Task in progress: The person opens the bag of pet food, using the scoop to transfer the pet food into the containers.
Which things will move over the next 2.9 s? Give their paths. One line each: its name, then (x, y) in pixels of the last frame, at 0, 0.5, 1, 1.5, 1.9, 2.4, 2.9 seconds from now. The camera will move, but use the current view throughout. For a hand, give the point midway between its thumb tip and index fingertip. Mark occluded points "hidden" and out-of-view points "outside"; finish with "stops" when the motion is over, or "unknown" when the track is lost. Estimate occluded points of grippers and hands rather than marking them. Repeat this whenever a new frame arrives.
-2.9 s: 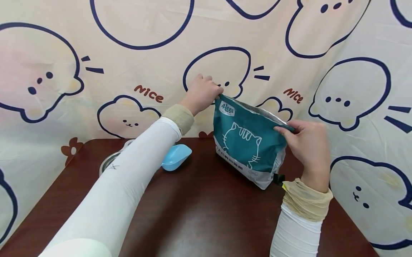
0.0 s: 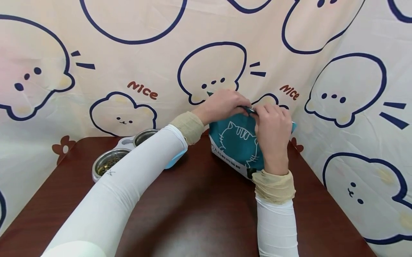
teal pet food bag with cat drawing: (242, 141) (242, 139) (233, 126) (231, 121) (233, 120) stops
left hand: (246, 112) (235, 108) (226, 97) (220, 87) (214, 88) (208, 88) (204, 88)
right hand: (250, 109) (252, 106) (244, 91) (240, 89) (241, 89) (249, 89) (253, 87)

